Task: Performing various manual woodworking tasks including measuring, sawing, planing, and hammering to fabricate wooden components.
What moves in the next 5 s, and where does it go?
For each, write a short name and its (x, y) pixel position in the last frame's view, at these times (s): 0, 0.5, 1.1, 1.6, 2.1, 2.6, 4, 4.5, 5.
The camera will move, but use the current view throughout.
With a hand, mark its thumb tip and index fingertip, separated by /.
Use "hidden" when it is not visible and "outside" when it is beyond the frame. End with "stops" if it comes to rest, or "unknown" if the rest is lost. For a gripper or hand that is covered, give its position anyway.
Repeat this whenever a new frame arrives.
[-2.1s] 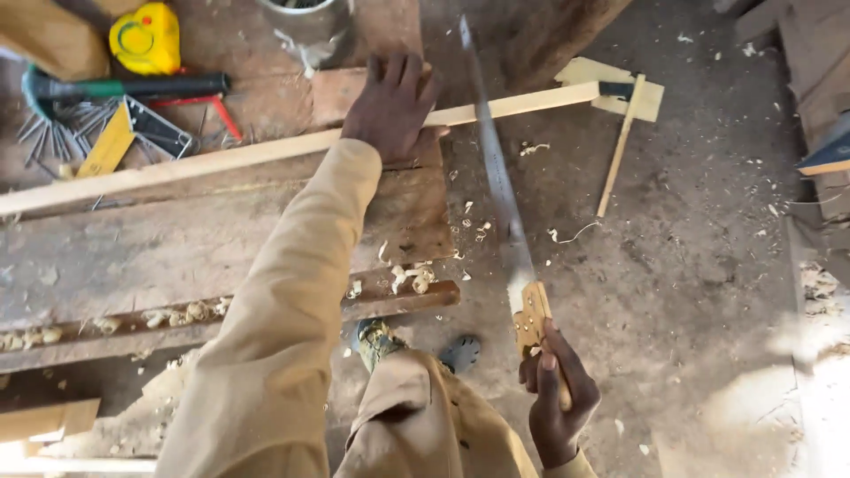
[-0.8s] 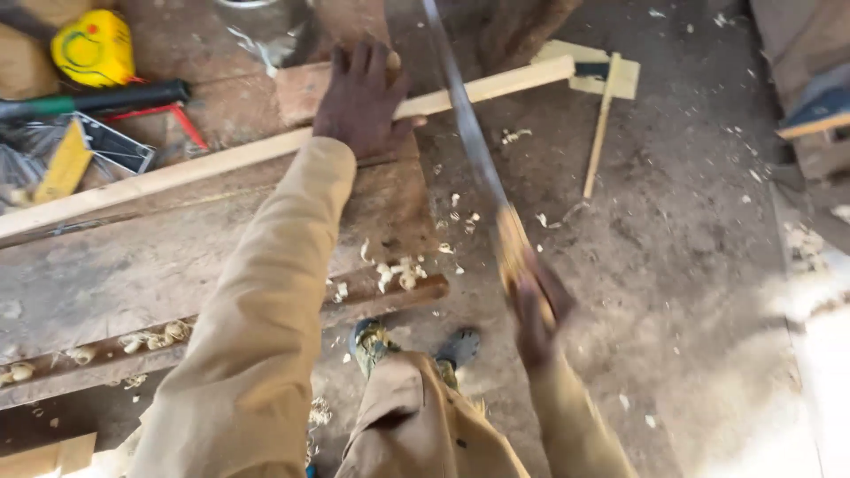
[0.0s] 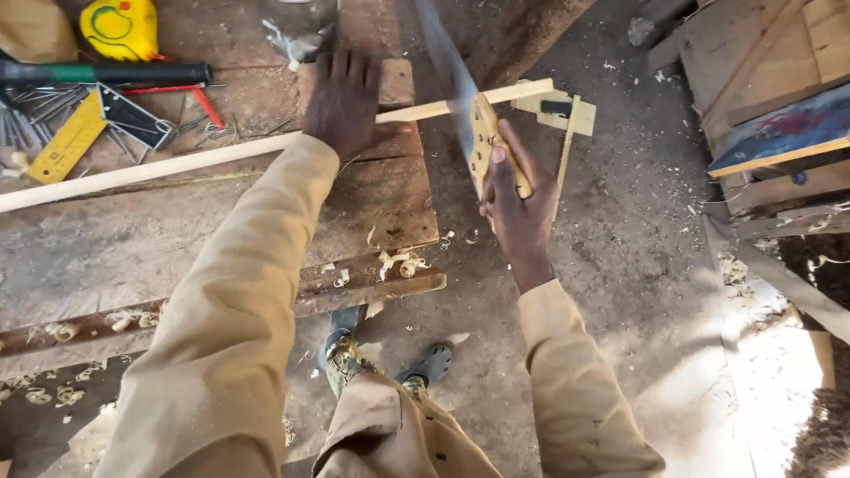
hand saw with wooden handle: (467, 101) (490, 177) (491, 169) (486, 145) (486, 103) (465, 106) (505, 188) (500, 170) (489, 129)
long thin wooden strip: (266, 145) (262, 133) (276, 124) (293, 120) (262, 143) (255, 164) (276, 129) (300, 133) (299, 116)
left hand: (414, 131)/(385, 47) (416, 124)/(375, 55) (417, 123)/(379, 55) (419, 122)/(382, 51) (422, 123)/(407, 69) (443, 138)/(427, 102) (422, 125)/(384, 60) (429, 124)/(390, 57) (432, 122)/(394, 57)
right hand: (502, 156)/(506, 124) (537, 267)/(533, 236) (527, 265)/(530, 237) (516, 234)/(518, 207) (510, 179)/(513, 150) (512, 148)/(510, 123) (551, 276)/(552, 245) (528, 251)/(532, 224) (520, 214)/(521, 188)

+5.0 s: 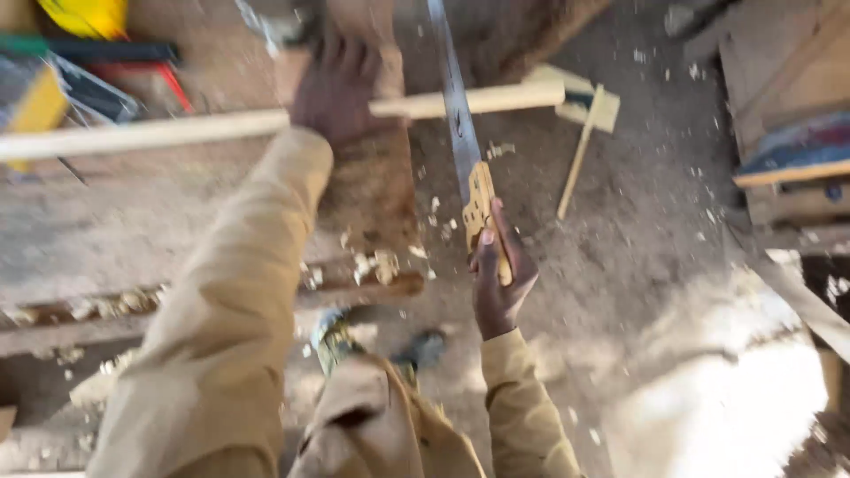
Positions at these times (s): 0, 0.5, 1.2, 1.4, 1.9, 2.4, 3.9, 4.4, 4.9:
hand saw with wooden handle: (466, 153) (474, 164) (469, 120) (464, 122) (466, 125) (479, 139) (500, 255) (496, 199) (487, 203)
long thin wooden strip: (266, 122) (253, 139) (247, 132) (246, 123) (246, 130) (250, 130) (274, 133) stops
right hand: (493, 249)/(499, 218) (490, 252)/(497, 221) (485, 207)/(492, 172) (478, 208)/(490, 168) (482, 203)/(489, 168) (496, 218)/(508, 176) (550, 375)/(549, 339) (554, 307)/(538, 254) (524, 287)/(524, 255)

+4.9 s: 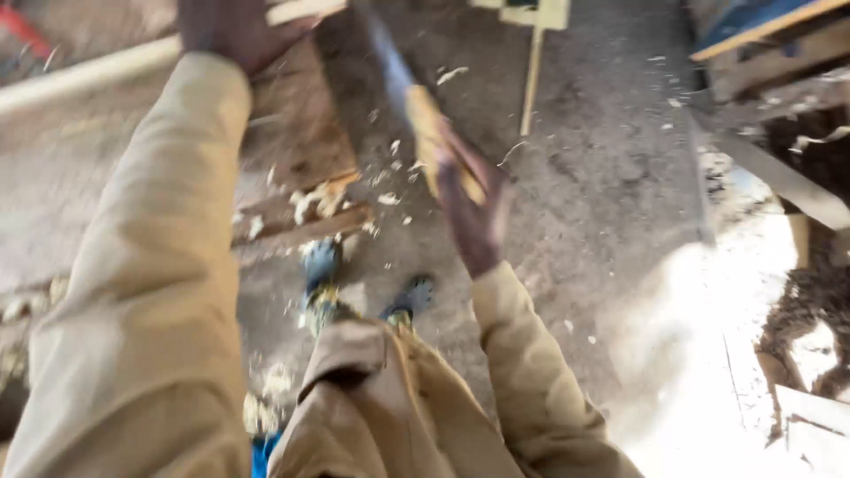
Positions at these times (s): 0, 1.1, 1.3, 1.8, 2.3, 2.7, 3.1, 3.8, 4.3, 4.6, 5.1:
hand saw with wooden handle: (409, 96) (484, 206) (344, 107) outside outside stops
long thin wooden strip: (146, 57) outside outside outside outside outside outside (24, 204) outside outside (10, 185)
dark metal hand plane: hidden outside outside outside outside outside (72, 105) (317, 108) (323, 106) (311, 129) (398, 172)
left hand: (319, 21)/(266, 7) (267, 110)/(263, 82) (153, 184)/(129, 162) (12, 223)/outside outside outside (44, 188)/(37, 174) (157, 182)/(148, 166) (148, 180)/(141, 152) (138, 174)/(139, 155) (164, 158)/(150, 147)
right hand: (441, 155)/(441, 128) (445, 347)/(468, 309) (246, 364)/(277, 302) outside outside outside (13, 116)/(129, 48) (387, 100)/(354, 135) (385, 77)/(349, 118) (379, 117)/(335, 157) (461, 160)/(425, 172)

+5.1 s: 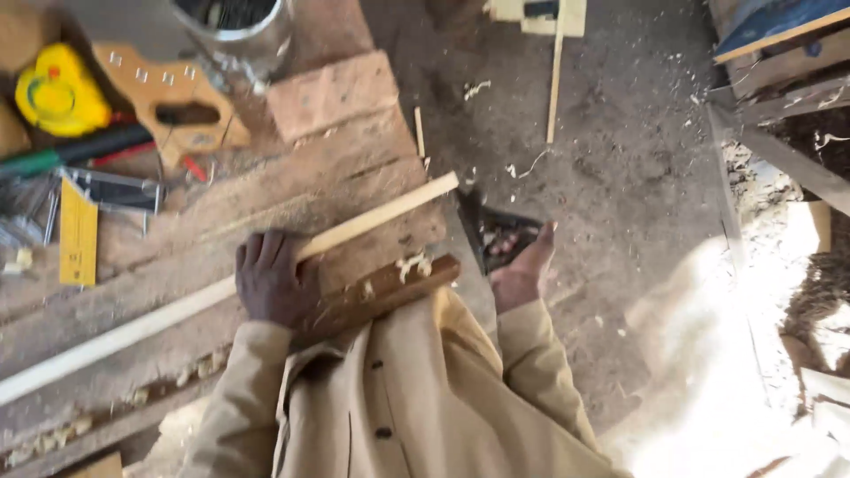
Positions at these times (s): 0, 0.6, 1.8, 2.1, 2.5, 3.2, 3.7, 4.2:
long thin wooden strip: (219, 291) (179, 300) (96, 371) outside outside outside outside outside
dark metal hand plane: (494, 232) (472, 234) (447, 258) (324, 299) (62, 337) outside stops
open metal tin can: (236, 29) (236, 29) (236, 29) (236, 29) (236, 29) (236, 29) (264, 46) (219, 49)
left hand: (322, 251)/(305, 240) (312, 254)/(300, 244) (282, 287)/(277, 271) (251, 315)/(244, 303) (59, 399)/(36, 402) outside/(7, 420) (9, 416)/(25, 401) outside/(16, 413)
right hand: (553, 221)/(523, 235) (550, 229)/(489, 254) (506, 255)/(454, 277) (322, 328)/(328, 294) outside outside (285, 72)/(312, 53) (231, 35)/(244, 47)

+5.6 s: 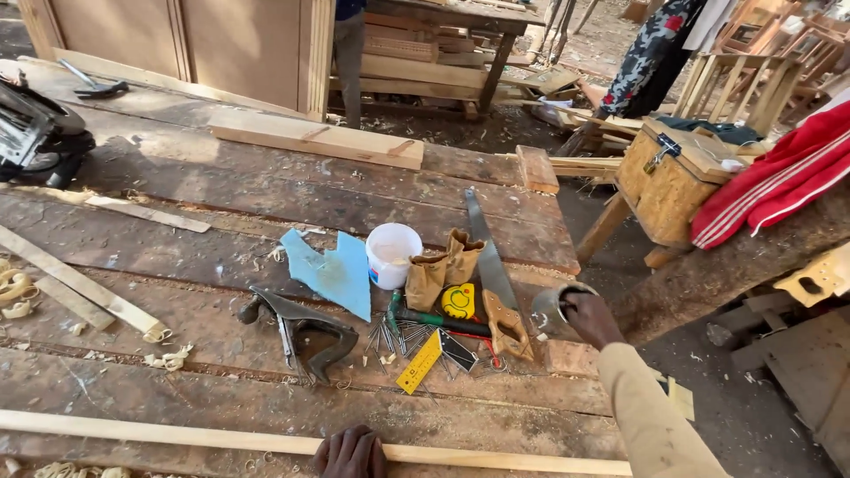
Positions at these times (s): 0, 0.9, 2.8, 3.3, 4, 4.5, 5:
long thin wooden strip: (292, 445) (132, 464) (132, 464) (132, 464) (132, 464) (132, 464) (428, 457)
green and black claw hammer: (432, 319) (432, 319) (450, 394) (509, 410) (607, 438) outside outside
small nail: hidden (460, 405) hidden hidden hidden hidden (642, 467)
left hand: (377, 435)/(378, 437) (435, 386)/(454, 379) (421, 398)/(443, 410) unknown
right hand: (566, 303)/(561, 311) (467, 403)/(454, 393) (443, 402)/(450, 394) unknown

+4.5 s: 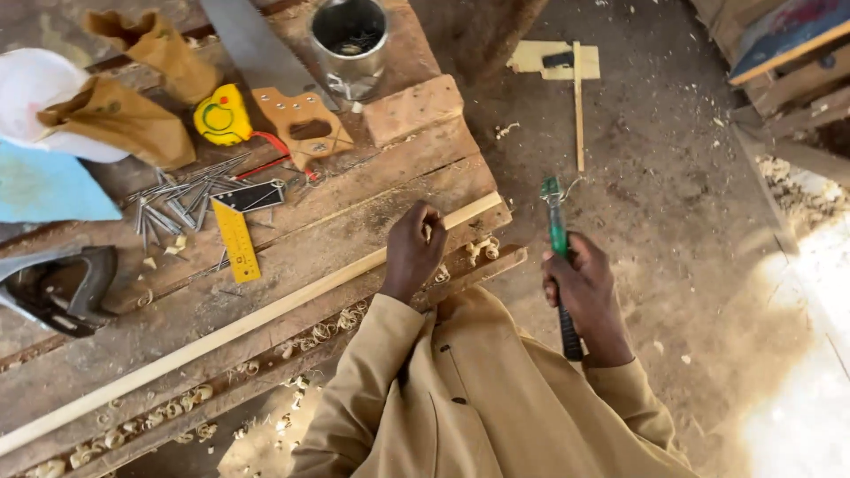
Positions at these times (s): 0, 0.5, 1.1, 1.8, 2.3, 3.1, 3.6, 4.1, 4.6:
long thin wooden strip: (259, 319) (289, 307) (291, 310) (296, 307) (298, 294) (282, 320) (282, 320) (286, 312) (279, 317)
green and black claw hammer: (559, 246) (547, 251) (545, 229) (543, 230) (551, 217) (500, 254) (499, 247) (508, 232) (492, 246)
small nail: hidden (488, 205) (493, 207) (493, 209) (490, 196) (483, 244) (478, 279) (435, 230) (444, 227)
left hand: (441, 224)/(440, 224) (488, 201)/(494, 199) (487, 206)/(497, 202) (484, 207)/(497, 204) (484, 216)/(495, 210) (488, 253)/(505, 271) (476, 276)/(477, 276) (432, 232)/(440, 231) (436, 232)/(445, 227)
right hand: (548, 255)/(543, 243) (548, 280)/(555, 244) (545, 265)/(550, 224) (550, 265)/(551, 225) (538, 269)/(535, 248) (497, 285)/(503, 290) (488, 280)/(488, 278) (509, 284)/(508, 259) (510, 290)/(509, 248)

